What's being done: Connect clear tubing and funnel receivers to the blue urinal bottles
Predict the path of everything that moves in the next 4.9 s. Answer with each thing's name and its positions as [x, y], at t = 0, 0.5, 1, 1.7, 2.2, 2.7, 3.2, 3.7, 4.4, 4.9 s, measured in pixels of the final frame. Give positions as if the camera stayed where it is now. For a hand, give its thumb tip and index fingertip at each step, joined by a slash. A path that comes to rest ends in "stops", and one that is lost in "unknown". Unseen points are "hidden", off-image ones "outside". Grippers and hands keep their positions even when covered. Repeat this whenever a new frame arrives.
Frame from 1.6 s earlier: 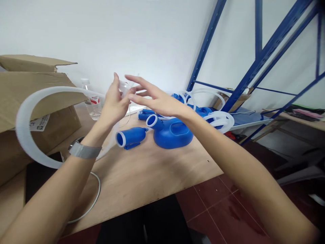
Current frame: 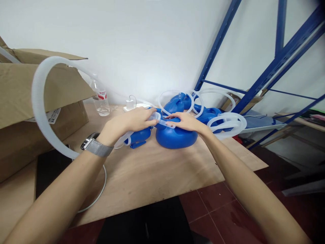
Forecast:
clear corrugated tube with cap: [39, 105] [85, 122] [92, 125] [103, 175] [104, 176] [101, 176] [101, 181] [100, 183] [109, 189] [110, 189]
left hand: [157, 121]/[158, 113] [159, 122]/[154, 112] [160, 120]/[153, 112] [162, 120]/[153, 120] [162, 123]/[155, 119] [158, 122]/[155, 118] [160, 124]/[155, 116] [161, 121]/[158, 114] [166, 118]/[168, 121] [168, 117]/[168, 117]
right hand: [166, 123]/[165, 118] [165, 122]/[166, 119] [165, 120]/[168, 118] [165, 119]/[169, 119] [163, 119]/[168, 119] [163, 119]/[167, 119] [164, 120]/[167, 120] [169, 114]/[164, 119] [167, 122]/[165, 119] [166, 123]/[165, 118]

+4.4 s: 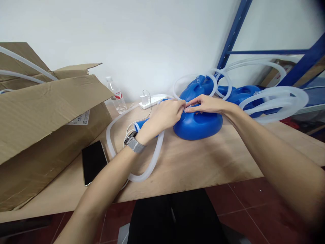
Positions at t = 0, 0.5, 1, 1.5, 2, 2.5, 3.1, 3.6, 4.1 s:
blue urinal bottle: [198, 123] [199, 124] [198, 124] [197, 125] [197, 125] [192, 118] [191, 119] [184, 118] [185, 115]
blue funnel receiver: [142, 125] [142, 125] [142, 125] [142, 125] [142, 125] [150, 125] [117, 94] [151, 84] [137, 90]
clear corrugated tube with cap: [133, 178] [134, 177] [137, 176] [138, 181] [126, 180] [118, 157] [113, 153] [123, 156] [117, 161]
left hand: [181, 108]/[184, 111] [184, 106]/[184, 107] [186, 106]/[178, 112] [181, 106]/[177, 112] [178, 100]/[172, 98] [154, 133]/[152, 116] [111, 83]/[103, 82] [164, 92]/[154, 68] [147, 89]/[141, 69]
right hand: [183, 112]/[181, 110] [182, 113]/[181, 108] [183, 113]/[182, 109] [182, 114]/[182, 110] [180, 112]/[182, 110] [177, 103]/[184, 103] [179, 100]/[186, 103] [176, 96]/[176, 97] [225, 115]/[218, 113]

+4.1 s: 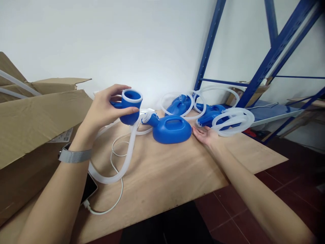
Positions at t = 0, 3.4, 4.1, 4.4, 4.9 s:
blue funnel receiver: [130, 108] [133, 112] [135, 114] stops
clear lid with tab: hidden [192, 125] [144, 183] [144, 183] [153, 171]
left hand: [139, 108]/[133, 90] [142, 111]/[136, 94] [143, 114]/[138, 97] [142, 114]/[139, 95] [144, 120]/[139, 106]
right hand: [204, 128]/[199, 126] [196, 115]/[196, 117] [194, 119]/[195, 120] [194, 137]/[193, 133] [152, 176]/[142, 162]

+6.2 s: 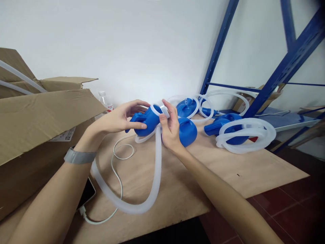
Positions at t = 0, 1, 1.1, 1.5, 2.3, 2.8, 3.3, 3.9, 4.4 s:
clear lid with tab: [165, 111] [161, 113] [158, 114] [157, 115] [161, 112] [161, 115] [161, 118] [165, 118] [162, 116]
left hand: [149, 127]/[152, 108] [159, 125]/[159, 112] [158, 125]/[157, 112] [159, 124]/[149, 106] [161, 121]/[151, 105] [160, 122]/[151, 107] [157, 122]/[151, 107] [156, 125]/[154, 108] [158, 126]/[156, 110]
right hand: [161, 115]/[159, 101] [158, 104]/[149, 101] [156, 99]/[149, 101] [155, 93]/[147, 102] [145, 112]/[143, 96] [152, 113]/[148, 115] [152, 117]/[149, 115] [152, 120]/[153, 117] [152, 125]/[147, 121]

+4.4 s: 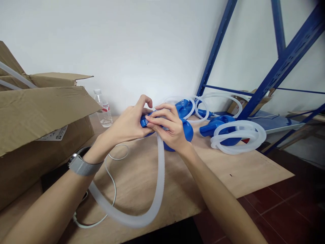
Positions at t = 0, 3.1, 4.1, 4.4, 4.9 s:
blue urinal bottle: [182, 134] [182, 134] [182, 134] [182, 134] [172, 141]
blue funnel receiver: [147, 125] hidden [175, 105] [157, 116] [148, 129]
clear corrugated tube with cap: [132, 222] [116, 188] [114, 215] [117, 215] [124, 212]
clear lid with tab: [158, 117] hidden [192, 91] [173, 105] [164, 118]
left hand: [154, 126]/[152, 110] [116, 110]/[116, 104] [128, 94]/[126, 87] [126, 95]/[129, 92] [133, 111]/[134, 107]

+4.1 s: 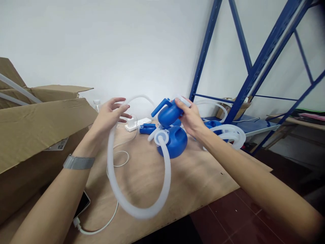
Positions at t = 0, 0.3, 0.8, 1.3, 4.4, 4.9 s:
blue urinal bottle: [174, 142] [174, 142] [171, 144] [177, 143] hidden [152, 108]
blue funnel receiver: [170, 114] [155, 123] [147, 135] [175, 122] hidden [164, 74]
clear corrugated tube with cap: [127, 207] [128, 210] [132, 211] [115, 204] hidden [102, 47]
clear lid with tab: [183, 102] [168, 114] [161, 125] [193, 117] hidden [176, 79]
left hand: [129, 105]/[127, 99] [127, 106]/[129, 103] [133, 119]/[133, 115] [126, 115]/[128, 111] [137, 150]/[139, 144] [139, 158]/[141, 153]
right hand: [175, 99]/[177, 96] [160, 112]/[161, 114] [150, 129]/[155, 127] [184, 116]/[184, 119] unknown

